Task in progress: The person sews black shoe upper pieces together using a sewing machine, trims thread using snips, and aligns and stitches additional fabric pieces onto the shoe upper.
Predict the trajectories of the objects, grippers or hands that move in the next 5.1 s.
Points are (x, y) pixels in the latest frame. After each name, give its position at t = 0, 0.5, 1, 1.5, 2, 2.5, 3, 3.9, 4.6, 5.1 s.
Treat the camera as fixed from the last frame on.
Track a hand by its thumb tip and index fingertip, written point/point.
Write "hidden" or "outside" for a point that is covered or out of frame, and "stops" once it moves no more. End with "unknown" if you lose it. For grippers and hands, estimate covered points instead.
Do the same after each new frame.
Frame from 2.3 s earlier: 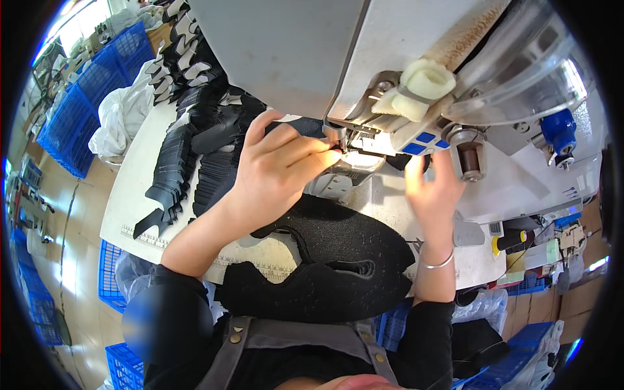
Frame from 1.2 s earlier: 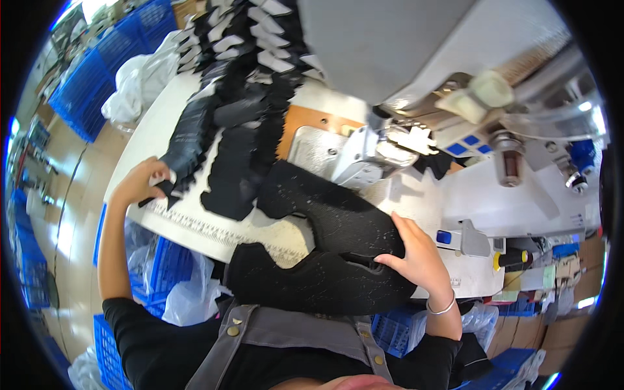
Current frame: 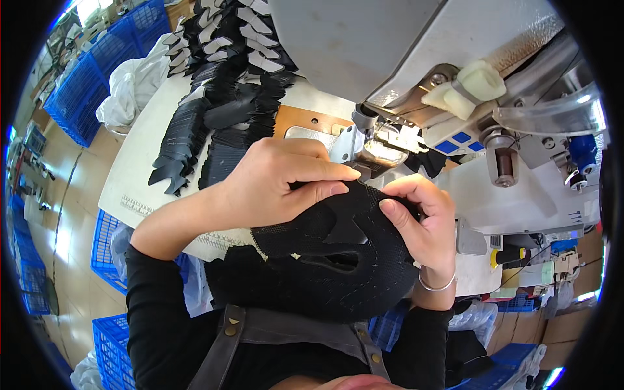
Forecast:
black mesh shoe upper: (336, 244) (330, 215) (324, 212) (337, 206) (338, 212) (309, 206) (324, 202) (346, 185) (319, 131) (358, 163)
small black forked overlay: (341, 214) (356, 163) (345, 155) (351, 151) (363, 149) (348, 156) (353, 156) (377, 153) (365, 145) hidden
left hand: (331, 194)/(349, 174) (346, 140)/(349, 128) (346, 128)/(342, 109) (324, 164)/(343, 157) (333, 183)/(355, 164) (311, 194)/(331, 130) (297, 203)/(316, 139) (332, 201)/(338, 149) (330, 173)/(348, 148) (330, 145)/(337, 131)
right hand: (377, 203)/(384, 192) (393, 169)/(394, 155) (392, 163)/(393, 148) (386, 186)/(387, 162) (385, 197)/(398, 164) (410, 181)/(405, 164) (401, 179)/(390, 166) (404, 174)/(393, 153) (368, 177)/(373, 163) (351, 170)/(357, 150)

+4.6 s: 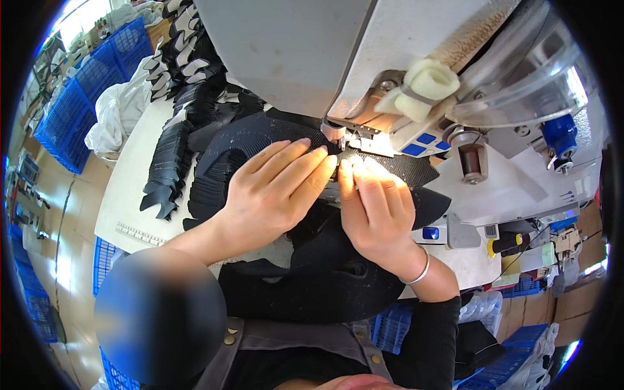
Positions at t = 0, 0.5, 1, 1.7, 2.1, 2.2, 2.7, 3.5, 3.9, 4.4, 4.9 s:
black mesh shoe upper: (293, 146) (335, 173) (322, 199) (319, 207) (317, 213) (310, 211) (297, 195) (297, 186) (312, 186) (345, 188) (352, 185)
small black forked overlay: (336, 156) hidden hidden hidden hidden hidden hidden (309, 131) (299, 133) stops
black forked overlay strip: (210, 135) (210, 135) (210, 135) (210, 135) (210, 135) (210, 135) (215, 132) (220, 127) (209, 123) (310, 186) (318, 189)
left hand: (309, 185)/(323, 160) (307, 159)/(312, 144) (319, 173)/(332, 153) (311, 170)/(335, 157) (318, 164)/(333, 154) (319, 154)/(332, 146) (309, 148)/(312, 134) (222, 141)/(221, 119) (211, 132)/(206, 120) (313, 208)/(326, 197) (314, 220)/(329, 201)
right hand: (346, 185)/(349, 171) (330, 180)/(333, 161) (393, 235)/(366, 198) (353, 209)/(352, 200) (352, 205)/(351, 197) (352, 201)/(350, 190) (366, 189)/(353, 162) (369, 183)/(362, 168) (355, 259)/(349, 250) (319, 234)/(318, 220) (326, 222)/(318, 226)

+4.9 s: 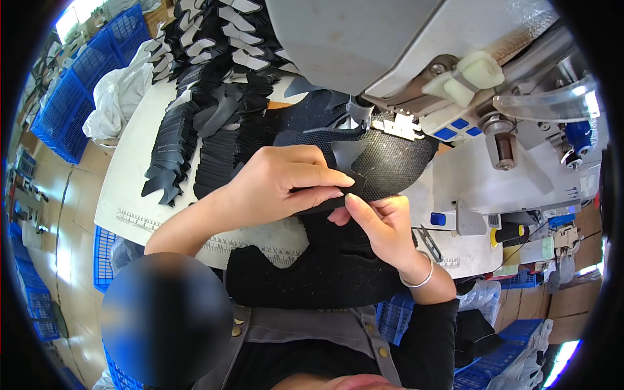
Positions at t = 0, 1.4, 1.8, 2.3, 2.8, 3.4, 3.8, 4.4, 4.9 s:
black mesh shoe upper: (371, 168) (317, 181) (315, 179) (326, 150) (345, 129) (364, 143) (279, 137) (405, 145) (448, 217)
black forked overlay strip: (341, 171) (346, 192) (358, 185) (353, 159) (368, 143) hidden hidden hidden hidden
left hand: (332, 203)/(349, 183) (355, 139)/(355, 151) (359, 146)/(355, 138) (336, 148)/(336, 126) (332, 151)/(353, 147) (325, 124)/(344, 124) (338, 167)/(348, 152) (330, 127)/(343, 124) (405, 244)/(405, 219)
right hand: (345, 204)/(334, 209) (371, 188)/(362, 207) (386, 167)/(385, 190) (371, 161)/(363, 180) (398, 178)/(394, 159) (382, 170)/(378, 154) (396, 167)/(396, 160) (420, 90)/(413, 78) (463, 250)/(467, 217)

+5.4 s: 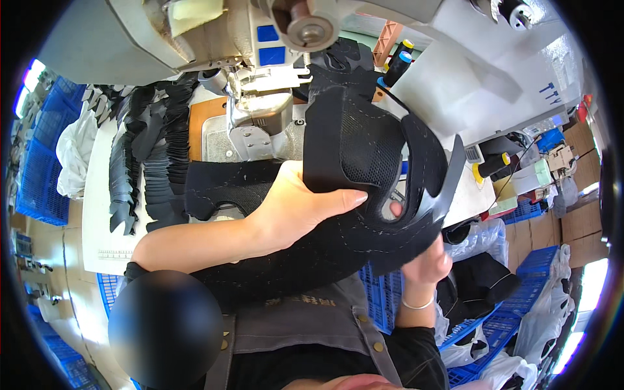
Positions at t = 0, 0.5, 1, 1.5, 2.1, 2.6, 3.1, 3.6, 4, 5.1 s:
black mesh shoe upper: (375, 175) (376, 171) (381, 178) (376, 136) hidden hidden hidden hidden hidden hidden
black mesh shoe upper: (283, 263) (283, 263) (283, 263) (283, 263) (283, 263) (283, 263) (248, 228) (169, 226) (189, 232) (177, 181)
small black forked overlay: hidden hidden hidden hidden (110, 225) (120, 217) (122, 215) (117, 202) (173, 194) (199, 124)
left hand: (362, 195)/(364, 180) (357, 200)/(360, 191) (347, 201)/(352, 187) (346, 164)/(350, 128) (318, 187)/(330, 148) (129, 235)/(122, 219) (121, 223)/(114, 213) (162, 203)/(156, 193) (231, 168)/(236, 143) (236, 100)/(231, 78)
right hand: (432, 254)/(413, 191) (410, 213)/(419, 182) (401, 216)/(409, 193) (389, 173)/(412, 131) (355, 41)/(370, 26) (344, 105)/(346, 91) (334, 200)/(343, 169) (296, 168)/(292, 156) (285, 168)/(280, 157) (287, 110)/(289, 107)

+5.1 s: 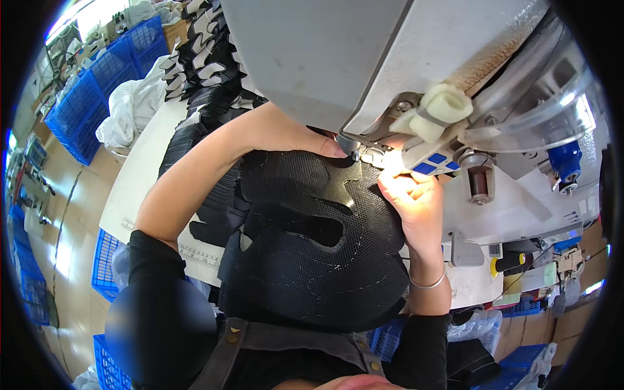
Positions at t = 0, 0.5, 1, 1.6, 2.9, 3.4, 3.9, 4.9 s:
black mesh shoe upper: (317, 229) (311, 229) (318, 225) (315, 220) (319, 226) (317, 221) (336, 215) (333, 166)
small black forked overlay: (333, 180) (326, 183) (337, 180) (329, 173) (336, 183) (341, 176) (361, 177) (353, 164)
left hand: (342, 157)/(338, 132) (320, 170)/(332, 153) (315, 191)/(336, 179) (317, 180)/(343, 168) (300, 239)/(305, 169) (309, 236)/(308, 162) (338, 245)/(340, 177) (321, 191)/(333, 174)
right hand: (379, 182)/(379, 179) (375, 186)/(380, 178) (376, 200)/(383, 180) (380, 206)/(390, 180) (394, 196)/(384, 185) (393, 191)/(385, 180) (391, 189)/(380, 175) (349, 197)/(353, 189)

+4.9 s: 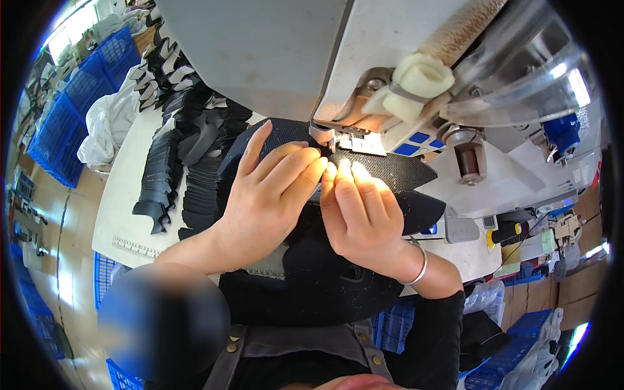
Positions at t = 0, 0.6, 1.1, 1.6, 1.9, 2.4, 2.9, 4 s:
black mesh shoe upper: (312, 156) (322, 177) (318, 201) (314, 207) (306, 206) (285, 208) (284, 193) (348, 187)
small black forked overlay: (330, 154) hidden hidden hidden hidden (291, 137) (282, 133) (284, 132)
black forked overlay strip: (203, 136) (203, 136) (203, 136) (203, 136) (203, 136) (208, 131) (211, 127) (307, 201)
left hand: (303, 184)/(314, 165) (303, 165)/(312, 150) (316, 173)/(342, 157) (310, 167)/(325, 162) (307, 156)/(318, 147) (276, 188)/(299, 171) (217, 143)/(203, 130) (302, 221)/(322, 202)
right hand: (333, 186)/(336, 177) (325, 204)/(320, 182) (388, 231)/(375, 207) (351, 207)/(351, 204) (348, 194)/(348, 185) (369, 200)/(363, 177) (348, 184)/(349, 180) (316, 238)/(307, 232)

